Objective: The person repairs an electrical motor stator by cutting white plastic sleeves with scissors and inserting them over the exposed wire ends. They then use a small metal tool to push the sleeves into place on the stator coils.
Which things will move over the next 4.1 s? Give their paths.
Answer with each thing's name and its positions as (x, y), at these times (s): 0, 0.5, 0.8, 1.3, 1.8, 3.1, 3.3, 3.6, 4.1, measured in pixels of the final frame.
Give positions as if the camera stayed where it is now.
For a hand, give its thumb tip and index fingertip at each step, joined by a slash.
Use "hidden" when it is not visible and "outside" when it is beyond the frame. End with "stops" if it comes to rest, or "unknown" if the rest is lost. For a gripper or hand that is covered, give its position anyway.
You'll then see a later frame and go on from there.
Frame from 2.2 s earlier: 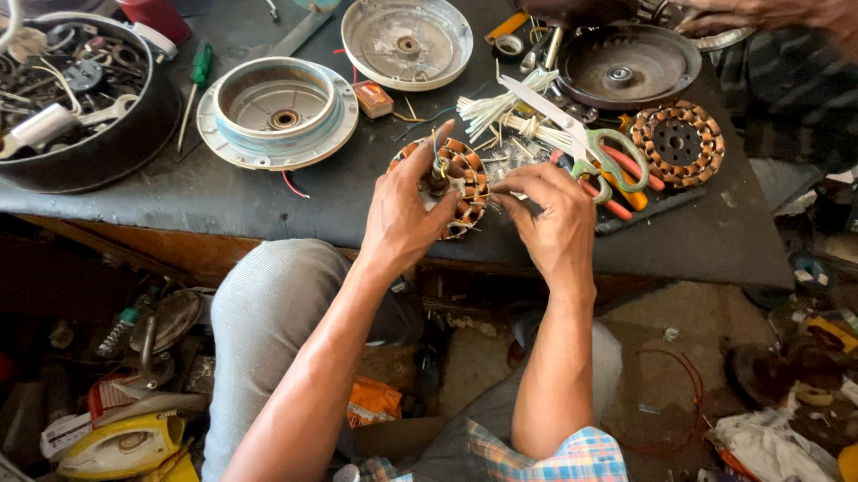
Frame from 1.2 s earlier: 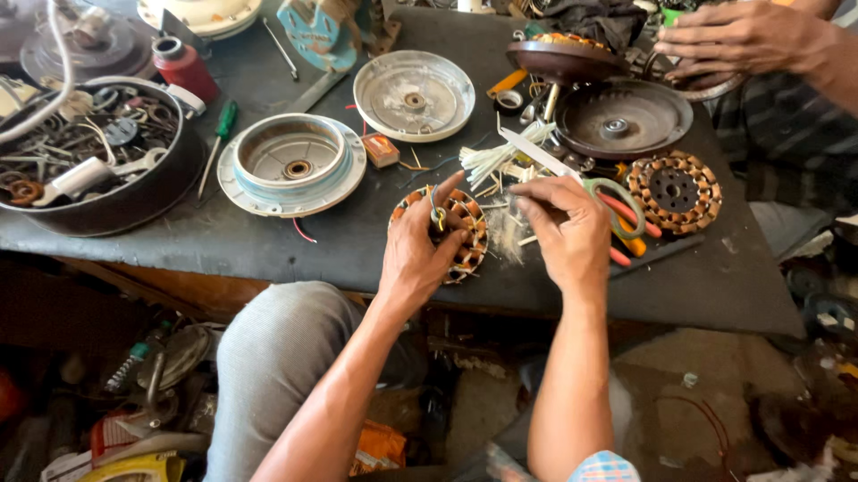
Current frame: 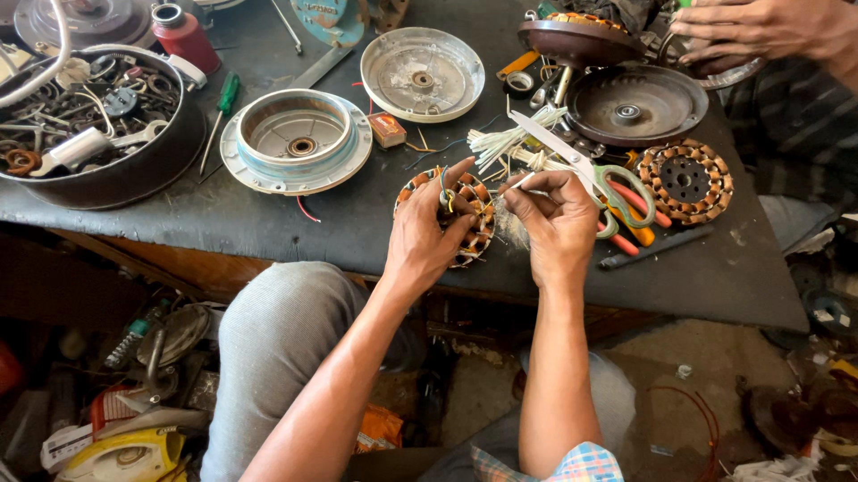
short white plastic sleeve: (520, 182) (517, 182) (516, 185) (507, 188) (492, 198) (483, 212) (482, 213) hidden hidden
left hand: (469, 221)/(470, 156) (470, 222)/(470, 156) (470, 221)/(468, 156) (468, 222)/(469, 157) (468, 221)/(468, 158) (454, 223)/(447, 143) (453, 222)/(445, 142) (454, 222)/(446, 144) (469, 224)/(453, 150)
right hand: (509, 193)/(527, 184) (504, 194)/(525, 188) (501, 195)/(523, 193) (497, 199)/(519, 190) (483, 211)/(506, 181) (474, 216)/(485, 203) (472, 218)/(482, 205) (482, 211)/(479, 201) (482, 209)/(482, 199)

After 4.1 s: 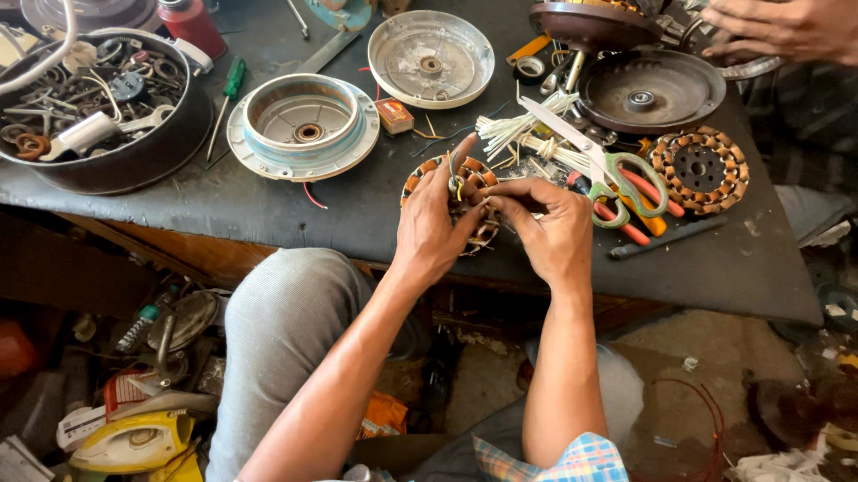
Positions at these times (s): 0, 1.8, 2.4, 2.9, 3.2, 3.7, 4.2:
copper-wound stator with shaft and lead wires: (452, 205) (442, 200) (455, 230) (459, 215) (456, 215) (460, 211) (459, 224)
left hand: (480, 212)/(465, 135) (470, 213)/(456, 174) (473, 241)/(468, 176) (473, 229)/(469, 167) (481, 230)/(469, 172) (480, 227)/(472, 169) (482, 233)/(476, 169)
right hand: (494, 196)/(494, 186) (698, 51)/(702, 35) (696, 73)/(692, 55) (698, 54)/(692, 35) (688, 51)/(680, 31) (693, 54)/(680, 33) (701, 53)/(681, 28)

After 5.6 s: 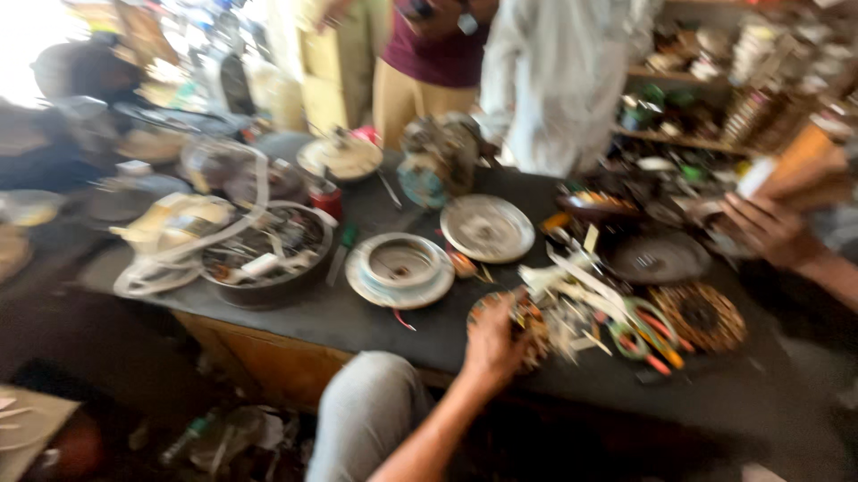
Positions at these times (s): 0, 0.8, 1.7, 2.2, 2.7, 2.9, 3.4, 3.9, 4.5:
copper-wound stator with shaft and lead wires: (509, 331) (513, 324) (517, 325) (521, 320) stops
left hand: (531, 330)/(522, 287) (533, 331)/(528, 280) (531, 318)/(533, 283) (531, 330)/(524, 270) (557, 357)/(510, 286) (551, 348)/(511, 287) (532, 356)/(510, 287) (529, 355)/(510, 286) (521, 350)/(518, 285)
right hand: (734, 229)/(713, 210) (559, 325)/(560, 308) (560, 337)/(566, 323) (568, 336)/(577, 323) stops

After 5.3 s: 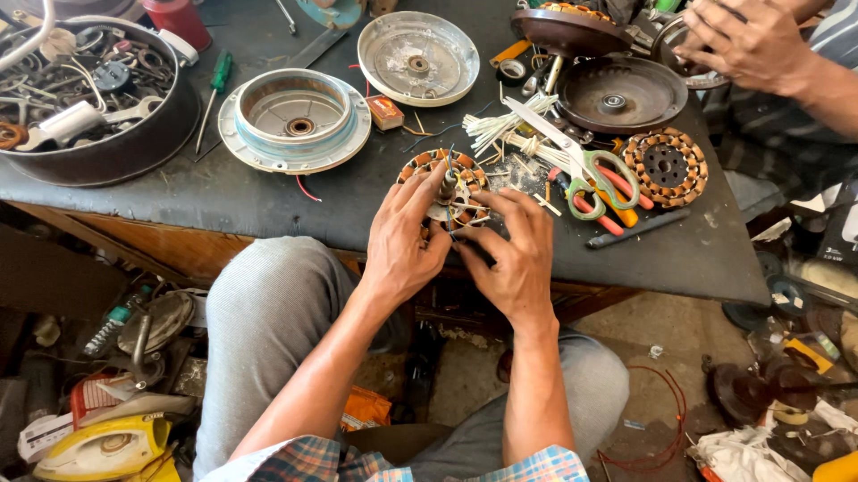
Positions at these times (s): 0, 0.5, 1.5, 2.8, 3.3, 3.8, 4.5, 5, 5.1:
left hand: (433, 230)/(442, 159) (445, 233)/(440, 155) (450, 229)/(426, 166) (467, 217)/(432, 157) (460, 215)/(426, 155) stops
right hand: (460, 247)/(462, 227) (501, 210)/(503, 196) (468, 207)/(468, 194) (474, 219)/(479, 203) (477, 209)/(486, 199) (506, 193)/(507, 186) (503, 211)/(516, 194) (495, 216)/(513, 197) (496, 216)/(515, 194)

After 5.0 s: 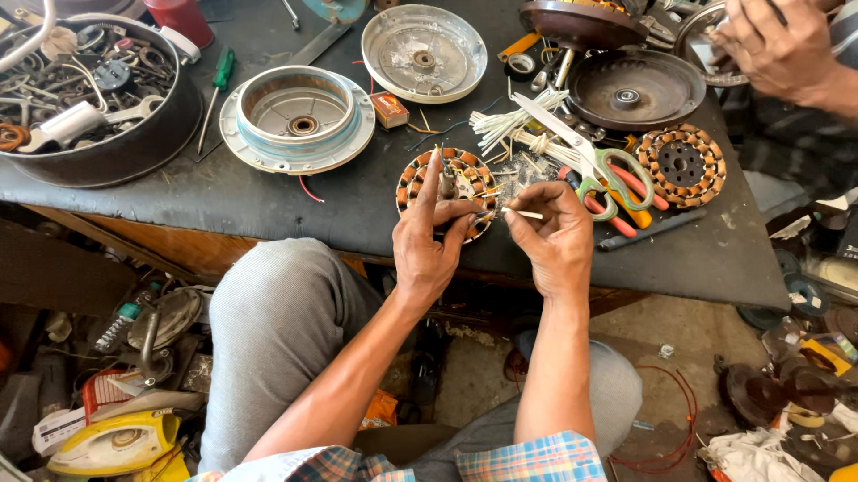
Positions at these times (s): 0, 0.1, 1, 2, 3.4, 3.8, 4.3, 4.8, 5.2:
short white plastic sleeve: (527, 214) (528, 213) (523, 211) (505, 213) (487, 215) (491, 216) (491, 215) (494, 205) (490, 207)
left hand: (469, 215)/(431, 151) (469, 216)/(431, 152) (470, 215)/(433, 151) (467, 215)/(435, 155) (460, 215)/(427, 156) (459, 211)/(436, 161) (462, 209)/(426, 163) (462, 206)/(448, 121) (461, 204)/(459, 124)
right hand: (507, 217)/(526, 197) (508, 217)/(528, 195) (502, 216)/(525, 186) (489, 217)/(494, 183) (478, 216)/(484, 172) (479, 216)/(484, 170) (477, 216)/(485, 170) (482, 205)/(496, 164) (476, 209)/(487, 164)

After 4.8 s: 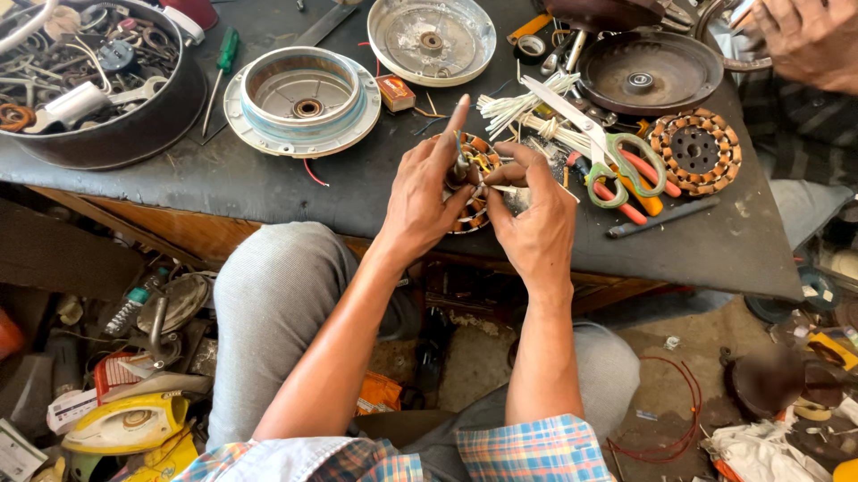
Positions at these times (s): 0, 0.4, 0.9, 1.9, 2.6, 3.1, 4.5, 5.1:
left hand: (469, 190)/(456, 101) (468, 188)/(466, 104) (470, 188)/(468, 103) (487, 193)/(498, 102) (491, 199)/(464, 101) (496, 198)/(442, 112) (496, 203)/(483, 158) (493, 200)/(469, 154)
right hand: (490, 189)/(504, 146) (483, 192)/(495, 146) (518, 191)/(525, 154) (523, 189)/(530, 153) (518, 189)/(527, 183) (516, 190)/(522, 186) (511, 192)/(516, 189) (524, 210)/(527, 190)

